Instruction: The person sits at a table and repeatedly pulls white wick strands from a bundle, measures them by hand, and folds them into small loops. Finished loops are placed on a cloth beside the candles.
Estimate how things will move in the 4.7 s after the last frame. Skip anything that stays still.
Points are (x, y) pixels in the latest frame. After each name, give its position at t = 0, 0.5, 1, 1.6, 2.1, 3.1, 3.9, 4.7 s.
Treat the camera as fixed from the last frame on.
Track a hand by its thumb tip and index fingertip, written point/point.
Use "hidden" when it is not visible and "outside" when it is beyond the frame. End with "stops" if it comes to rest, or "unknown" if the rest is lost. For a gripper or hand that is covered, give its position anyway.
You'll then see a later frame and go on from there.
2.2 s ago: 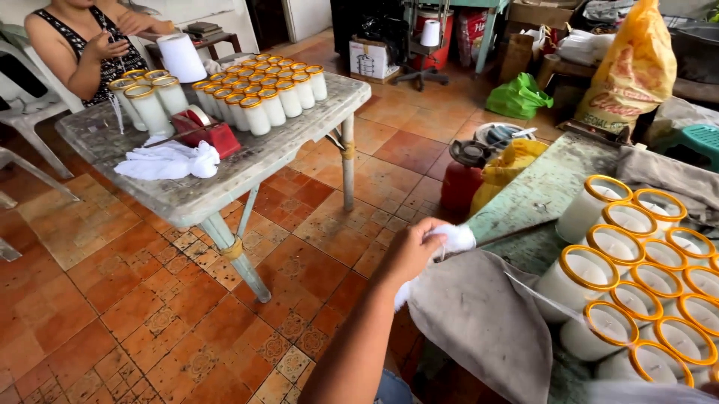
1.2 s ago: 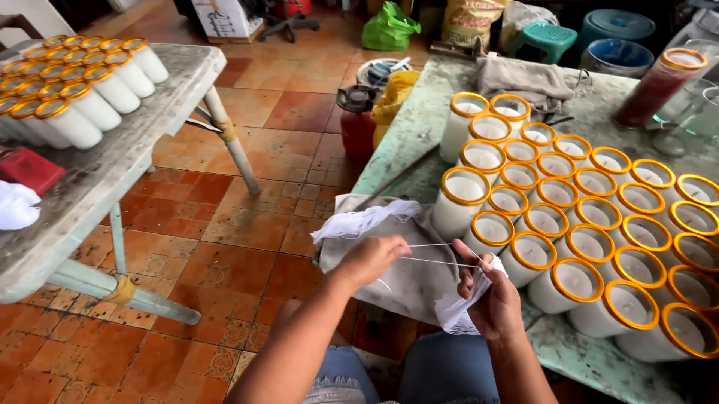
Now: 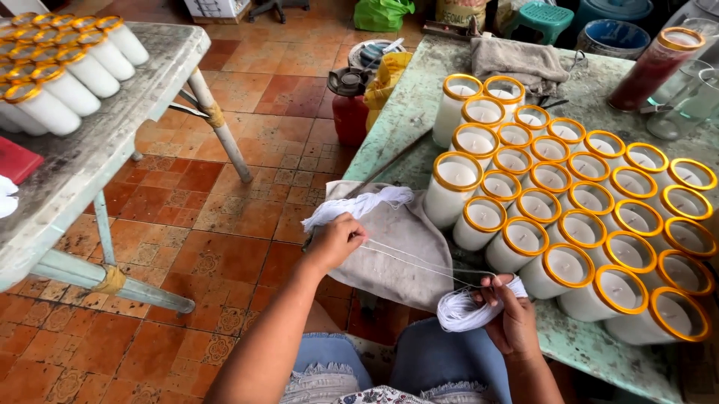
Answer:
bundle of looped white wicks: (472, 311) (478, 309) (591, 240) (429, 232) (438, 239) (427, 239) (429, 240) (541, 244)
left hand: (366, 237)/(363, 239) (356, 243)/(356, 244) (347, 212)/(347, 214) (397, 226)/(404, 213) (398, 235)/(396, 234) (392, 219)/(390, 216) (401, 227)/(401, 227) (390, 191)/(389, 180)
right hand: (496, 278)/(497, 282) (501, 282)/(504, 277) (538, 221)/(568, 198) (395, 228)/(410, 191) (404, 232)/(422, 193) (403, 226)/(400, 230) (418, 220)/(415, 228) (551, 214)/(572, 187)

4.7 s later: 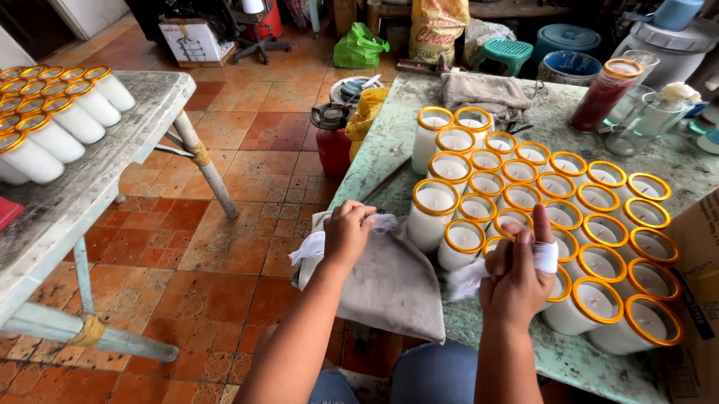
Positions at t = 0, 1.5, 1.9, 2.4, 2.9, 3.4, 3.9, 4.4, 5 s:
bundle of loose white wick strands: (328, 239) (343, 210) (347, 244) stops
bundle of looped white wicks: (517, 263) (556, 272) (451, 260) (457, 339) (460, 340) (462, 343) (555, 276) (436, 256) (458, 343)
left hand: (374, 221)/(373, 210) (347, 209)/(344, 198) (418, 260)/(429, 258) (360, 261)/(358, 268) (355, 273)/(354, 275) (374, 272)/(372, 271) (347, 243)/(346, 243) (411, 260)/(415, 234) (346, 272)/(355, 279)
right hand: (522, 234)/(538, 208) (548, 244)/(548, 249) (433, 250)/(433, 257) (493, 308)/(493, 309) (501, 306)/(499, 306) (501, 309)/(500, 309) (550, 243)/(548, 248) (409, 250)/(418, 240) (486, 299)/(484, 298)

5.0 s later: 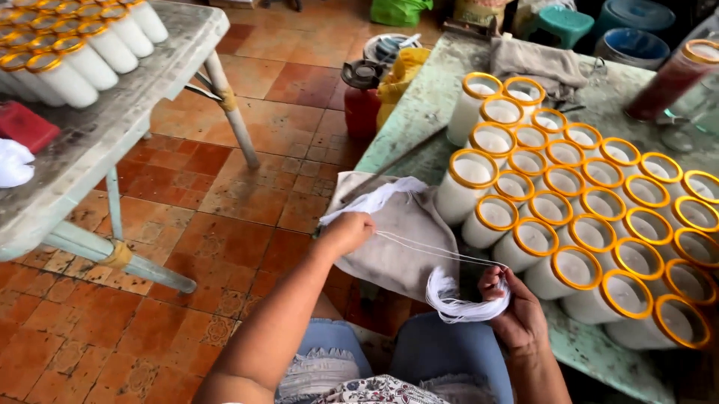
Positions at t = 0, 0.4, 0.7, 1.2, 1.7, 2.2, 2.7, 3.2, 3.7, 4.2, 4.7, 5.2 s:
bundle of looped white wicks: (470, 309) (470, 310) (470, 311) (473, 312) (470, 315) (540, 300) (452, 228) (470, 231) (428, 259) (464, 237) (471, 241) (463, 247)
left hand: (368, 228)/(375, 235) (374, 229)/(376, 237) (380, 237)/(380, 241) (381, 238)/(380, 242) (380, 244)/(377, 247) (369, 223)/(369, 223) (434, 215)/(441, 205) (424, 227)/(427, 226) (438, 242)/(441, 239) (429, 218)/(432, 214) (434, 224)/(434, 226) (444, 226)/(443, 227)
right hand: (505, 272)/(503, 270) (514, 275)/(510, 274) (516, 276)/(512, 275) (518, 276)/(512, 274) (518, 278)/(513, 278) (555, 264)/(551, 270) (432, 223)/(449, 233) (438, 223)/(441, 229) (424, 233)/(414, 227) (441, 227)/(439, 229) (444, 229)/(445, 224) (484, 228)/(476, 238)

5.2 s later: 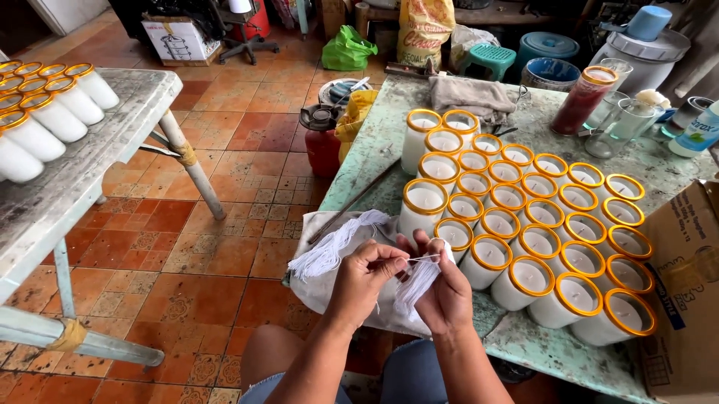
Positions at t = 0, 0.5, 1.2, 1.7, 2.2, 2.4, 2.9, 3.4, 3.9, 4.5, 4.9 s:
bundle of loose white wick strands: (334, 244) (334, 244) (321, 249) (352, 235) (358, 247) (360, 247) (378, 252) (379, 252) (380, 254) (379, 254) (373, 258)
bundle of looped white wicks: (425, 275) (423, 286) (543, 275) (428, 269) (434, 267) (430, 271) (424, 269) (421, 270) (417, 271) (427, 271) (425, 271)
left hand: (404, 258)/(404, 258) (408, 261)/(406, 257) (366, 223)/(369, 210) (363, 240)/(361, 222) (362, 253)/(362, 236) (366, 252)/(362, 235) (380, 259)/(377, 244) stops
right hand: (440, 254)/(436, 265) (445, 282)/(437, 279) (546, 252)/(572, 226) (406, 256)/(405, 251) (410, 253)/(410, 253) (400, 258)/(402, 258) (395, 257)/(396, 262) (394, 260)/(395, 260) (398, 262)/(398, 262) (393, 264)/(397, 257) (404, 264)/(405, 271)

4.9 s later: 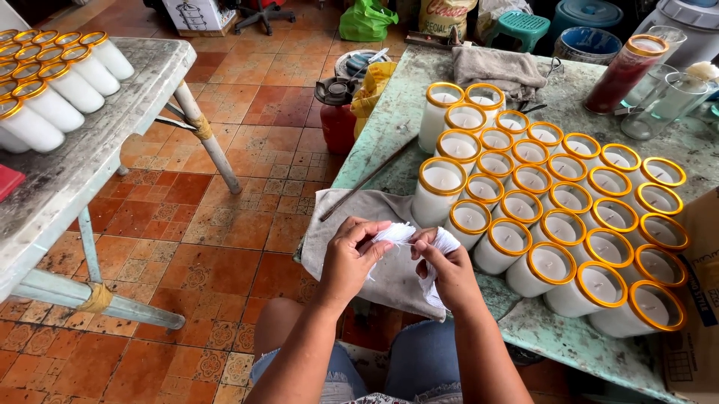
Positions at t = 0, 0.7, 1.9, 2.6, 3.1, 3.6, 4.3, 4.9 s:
bundle of loose white wick strands: (385, 236) (380, 230) (368, 245) (342, 220) stops
bundle of looped white wicks: (438, 251) (438, 253) (451, 279) (484, 272) (482, 338) (488, 340) (547, 326) (463, 271)
left hand: (391, 241)/(387, 222) (382, 237)/(375, 217) (377, 240)/(380, 221) (460, 272)/(469, 251) (368, 231)/(371, 235) (387, 246)/(383, 250) (376, 236)/(375, 234) (429, 267)/(434, 259)
right hand: (417, 243)/(418, 251) (409, 252)/(409, 247) (491, 233)/(489, 233) (467, 263)/(470, 279) (530, 301)/(526, 301) (534, 303)/(529, 302) (560, 297)/(558, 301) (431, 264)/(429, 263)

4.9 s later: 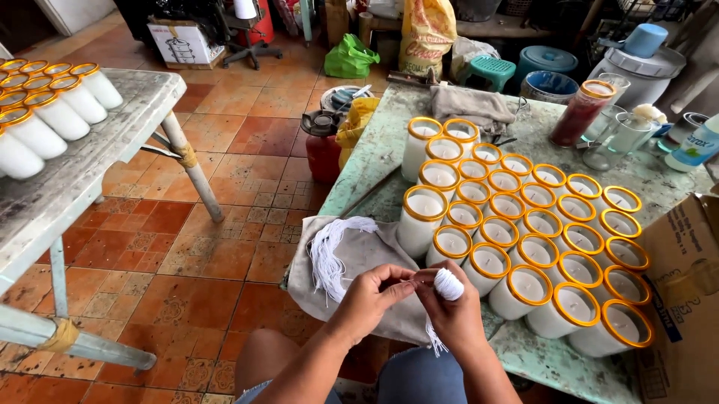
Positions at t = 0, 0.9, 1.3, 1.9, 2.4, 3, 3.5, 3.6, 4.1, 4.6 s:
bundle of loose white wick strands: (326, 247) (326, 247) (326, 247) (326, 247) (334, 248) (351, 235) (361, 245) (365, 246) (344, 243) (329, 219)
bundle of looped white wicks: (446, 288) (438, 289) (444, 288) (423, 301) (523, 265) (439, 257) (430, 263) (429, 264) (457, 267) (524, 261)
left hand: (413, 285)/(418, 277) (401, 275)/(401, 270) (405, 276)/(403, 275) (411, 279)/(413, 272) (355, 222)/(354, 214) (355, 233)/(352, 227) (364, 239)/(361, 238) (367, 240)/(363, 239) (339, 235)/(341, 229) (328, 206)/(327, 192)
right hand: (416, 282)/(414, 281) (414, 282)/(413, 283) (417, 278)/(418, 275) (430, 291)/(428, 291) (549, 230)/(567, 200) (416, 242)/(415, 235) (391, 255)/(395, 252) (388, 258)/(392, 253) (438, 250)/(437, 252) (493, 249)/(491, 251)

